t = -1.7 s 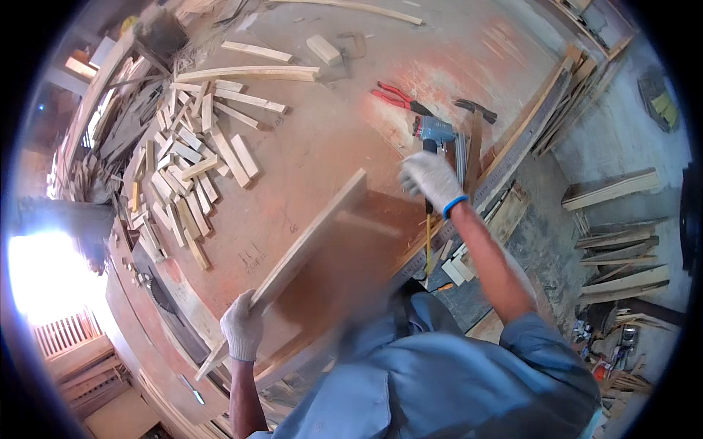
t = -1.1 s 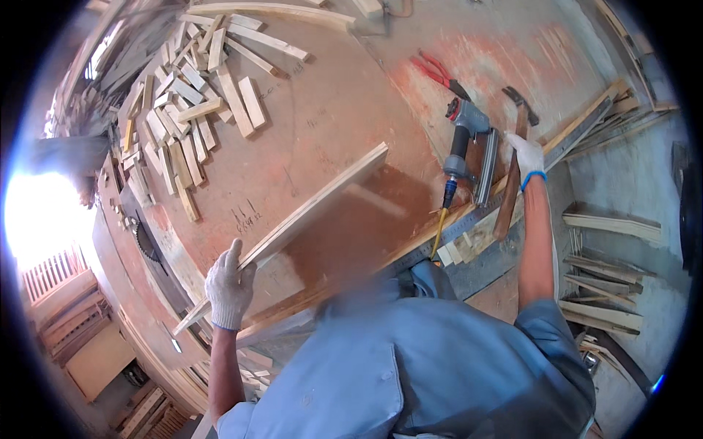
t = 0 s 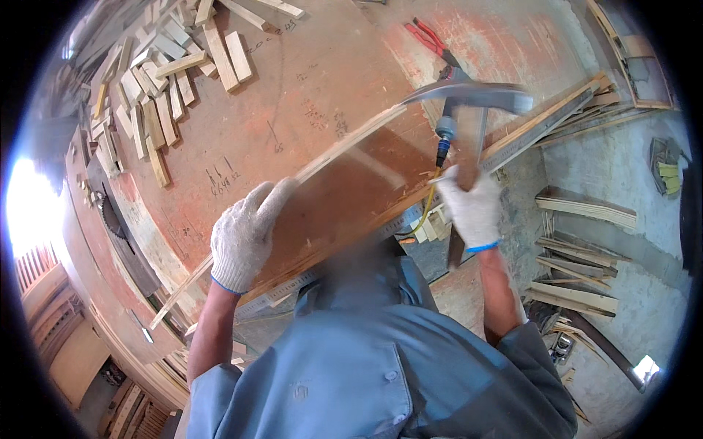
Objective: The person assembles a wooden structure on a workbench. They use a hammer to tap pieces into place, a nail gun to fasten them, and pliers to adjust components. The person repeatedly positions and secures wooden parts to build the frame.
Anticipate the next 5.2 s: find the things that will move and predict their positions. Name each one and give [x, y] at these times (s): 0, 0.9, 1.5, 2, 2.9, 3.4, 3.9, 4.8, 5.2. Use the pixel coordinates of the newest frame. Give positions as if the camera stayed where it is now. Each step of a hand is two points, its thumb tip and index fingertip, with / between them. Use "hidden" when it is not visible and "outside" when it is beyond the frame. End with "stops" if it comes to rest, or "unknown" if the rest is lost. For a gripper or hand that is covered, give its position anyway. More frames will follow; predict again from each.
claw hammer with wooden handle: [468, 151] [445, 163] [432, 173] [434, 174] [374, 170] [363, 132] [438, 162] [392, 119] [373, 100]
slotted plywood panel: [286, 195] [283, 198] [277, 198] [273, 202] [257, 185] [248, 181] [281, 196] [257, 172] [255, 171]
slotted plywood panel: [281, 190] [277, 192] [270, 191] [266, 194] [249, 169] [235, 155] [269, 184] [242, 147] [238, 129]
left hand: [263, 218]/[287, 183] [269, 223]/[290, 187] [270, 219]/[285, 185] [276, 224]/[290, 186] [259, 194]/[268, 161] [249, 173]/[245, 167] [275, 201]/[272, 193] [247, 168]/[246, 161] [238, 146]/[236, 141]
right hand: [441, 178]/[446, 179] [424, 200]/[436, 201] [411, 206]/[423, 205] [415, 204]/[425, 205] [363, 194]/[385, 184] [361, 174]/[371, 169] [417, 193]/[427, 185] [388, 153]/[406, 153] [368, 133]/[387, 138]

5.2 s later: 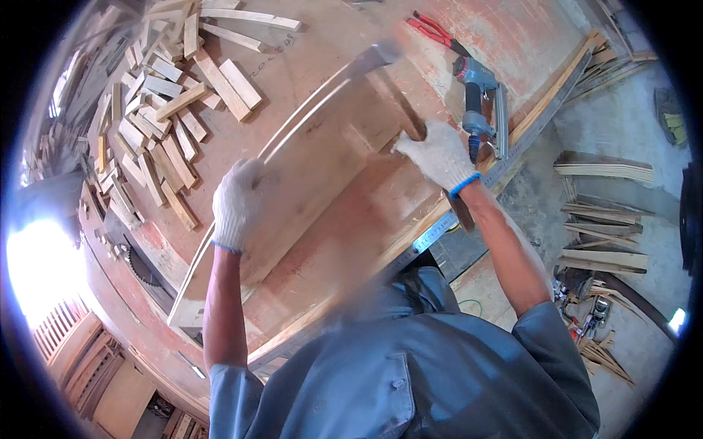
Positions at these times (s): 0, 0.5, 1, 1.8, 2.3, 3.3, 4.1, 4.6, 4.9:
claw hammer with wooden handle: [401, 108] [471, 169] [450, 162] [440, 139] [467, 170] [397, 156] [363, 134] [344, 123] [301, 111]
slotted plywood panel: [290, 200] [328, 233] [315, 229] [282, 221] [110, 295] [240, 234] [243, 235] [226, 234] [221, 215]
slotted plywood panel: [261, 159] [313, 221] [300, 214] [256, 196] [243, 210] [228, 229] [233, 230] [209, 224] [192, 202]
left hand: [266, 178]/[262, 172] [325, 246]/[321, 226] [315, 236]/[308, 221] [277, 223]/[264, 226] [94, 326]/[93, 312] [212, 316]/[207, 322] [216, 317]/[211, 325] [206, 290]/[194, 282] [200, 257]/[193, 245]
right hand: [400, 141]/[418, 142] [458, 203]/[458, 208] [438, 187]/[444, 193] [439, 165]/[438, 178] [456, 164]/[455, 177] [379, 190]/[386, 196] [369, 164]/[382, 153] [349, 151]/[357, 137] [315, 137]/[323, 124]

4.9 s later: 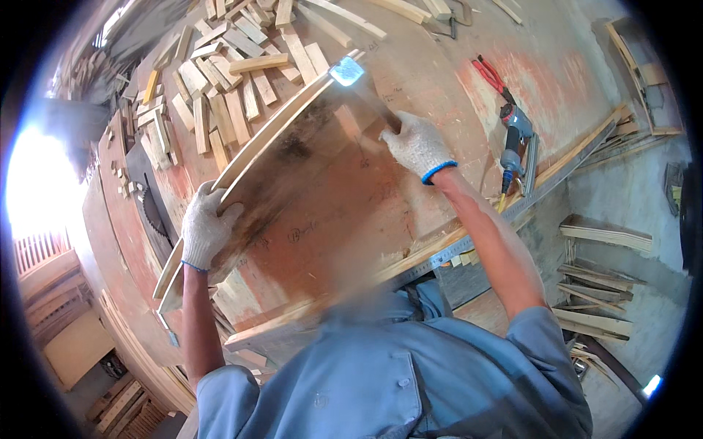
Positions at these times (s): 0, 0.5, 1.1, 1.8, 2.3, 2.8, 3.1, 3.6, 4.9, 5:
claw hammer with wooden handle: [377, 108] [376, 106] [371, 106] [380, 118] [349, 120] [358, 119] [404, 139] [459, 141] [454, 162] [451, 162]
slotted plywood panel: [272, 176] [264, 173] [267, 176] [260, 187] [272, 170] [274, 171] [277, 188] [297, 193] [342, 221] [342, 221]
slotted plywood panel: [248, 154] [243, 159] [245, 158] [237, 176] [244, 150] [245, 151] [263, 178] [284, 185] [327, 192] [328, 192]
left hand: [237, 209]/[232, 196] [238, 211]/[232, 199] [236, 208]/[230, 192] [243, 214]/[232, 212] [234, 206]/[230, 195] [236, 207]/[231, 195] [265, 214]/[255, 208] [271, 230]/[263, 222] [274, 254]/[272, 240] [271, 259]/[271, 241]
right hand: [384, 132]/[391, 125] [382, 133]/[392, 131] [376, 135]/[398, 137] [386, 154]/[400, 154] [334, 149]/[349, 160] [345, 148]/[360, 161] [403, 175]/[407, 183] [447, 167]/[444, 174] [434, 193]/[430, 197] [428, 193]/[426, 197]

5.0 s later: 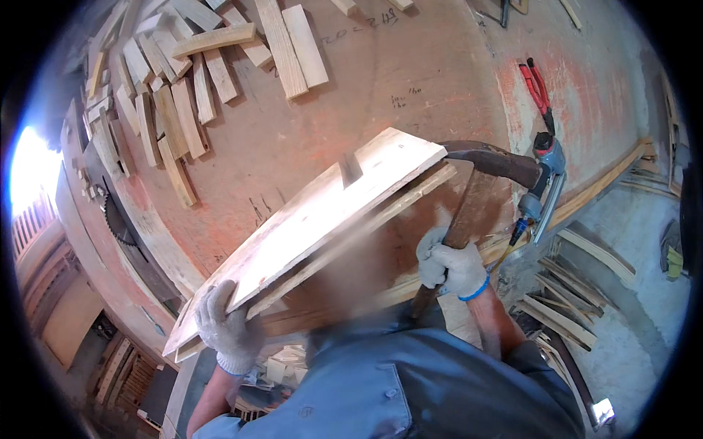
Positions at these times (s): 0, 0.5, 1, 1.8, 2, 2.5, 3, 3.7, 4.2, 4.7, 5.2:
claw hammer with wooden handle: [466, 214] [472, 204] [469, 174] [433, 142] [436, 149] [452, 187] [393, 187] [493, 229] [238, 404] [219, 369] [213, 389]
slotted plywood panel: [322, 261] [307, 251] [277, 211] [270, 178] [262, 182] [275, 229] [251, 244] [251, 315] [245, 312] [273, 314] [242, 306]
slotted plywood panel: [305, 223] [286, 214] [262, 188] [228, 139] [230, 146] [259, 180] [236, 173] [253, 214] [249, 219] [276, 238] [236, 217]
left hand: [243, 307]/[241, 294] [248, 297]/[240, 296] [222, 272]/[213, 263] [202, 240]/[192, 217] [203, 243]/[185, 229] [232, 281]/[216, 282] [230, 266]/[217, 271] [261, 292]/[257, 296] [279, 286]/[267, 284] [316, 290]/[290, 276] [277, 294]/[286, 277]
right hand: [428, 249]/[424, 253] [439, 230]/[440, 231] [438, 209]/[442, 213] [407, 156]/[413, 166] [412, 161]/[416, 168] [424, 202]/[429, 212] [387, 179]/[393, 195] [492, 178]/[490, 189] [269, 383]/[274, 361] [213, 340]/[227, 338] [228, 370]/[241, 360]

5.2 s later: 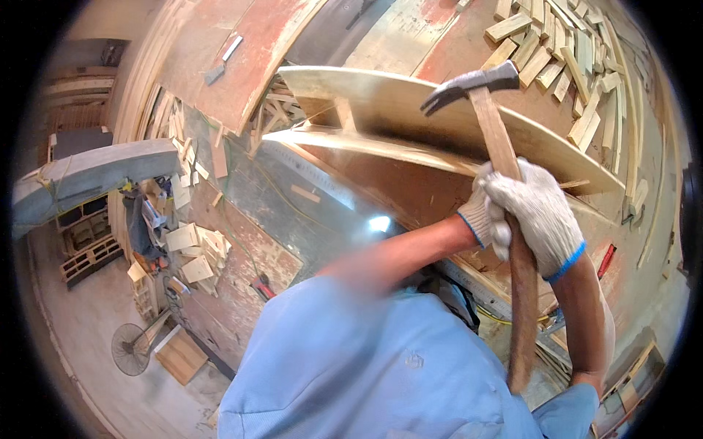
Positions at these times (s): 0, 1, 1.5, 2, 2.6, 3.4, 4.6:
claw hammer with wooden handle: [505, 170] [581, 297] [565, 297] [570, 295] [562, 282] [559, 265] [559, 265]
red-handled pliers: [605, 261] [605, 261] [605, 261] [605, 261] [605, 261] [599, 251] [562, 252]
slotted plywood panel: [423, 158] [467, 200] [485, 178] [493, 196] [511, 169] [506, 168] [523, 166]
slotted plywood panel: [428, 114] [504, 91] stops
left hand: [520, 190]/[522, 189] [465, 240]/[485, 228] [457, 201]/[482, 193] [499, 224]/[519, 201] [513, 205]/[530, 186] [536, 181]/[545, 169] [568, 239]/[564, 243]
right hand: [484, 178]/[485, 187] [582, 278]/[575, 278] [554, 292]/[547, 289] [542, 298]/[539, 297] [534, 290]/[533, 293] [596, 243]/[603, 246] [557, 273]/[571, 237]

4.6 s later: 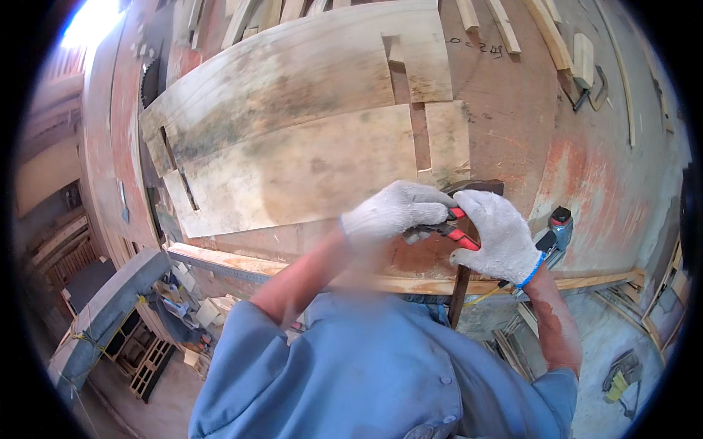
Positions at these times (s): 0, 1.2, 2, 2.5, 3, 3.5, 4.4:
claw hammer with wooden handle: [461, 274] [461, 274] [461, 274] [461, 274] [519, 279] [507, 278] [431, 249]
red-handled pliers: [448, 226] [464, 56] [454, 78] [543, 97] stops
slotted plywood panel: [313, 167] [327, 162] [325, 163] [334, 169] [335, 176] [321, 159] [311, 167]
left hand: [443, 210]/[451, 211] [413, 128]/[411, 96] [412, 125]/[410, 95] [411, 118]/[411, 91] [409, 134]/[411, 106] [292, 159]/[279, 140] [297, 158]/[284, 141]
right hand: [463, 249]/[464, 195] [501, 80]/[498, 48] [472, 100]/[456, 107] [472, 236]/[486, 221] [476, 243]/[474, 245] [474, 220]/[472, 231] [456, 213]/[457, 221]

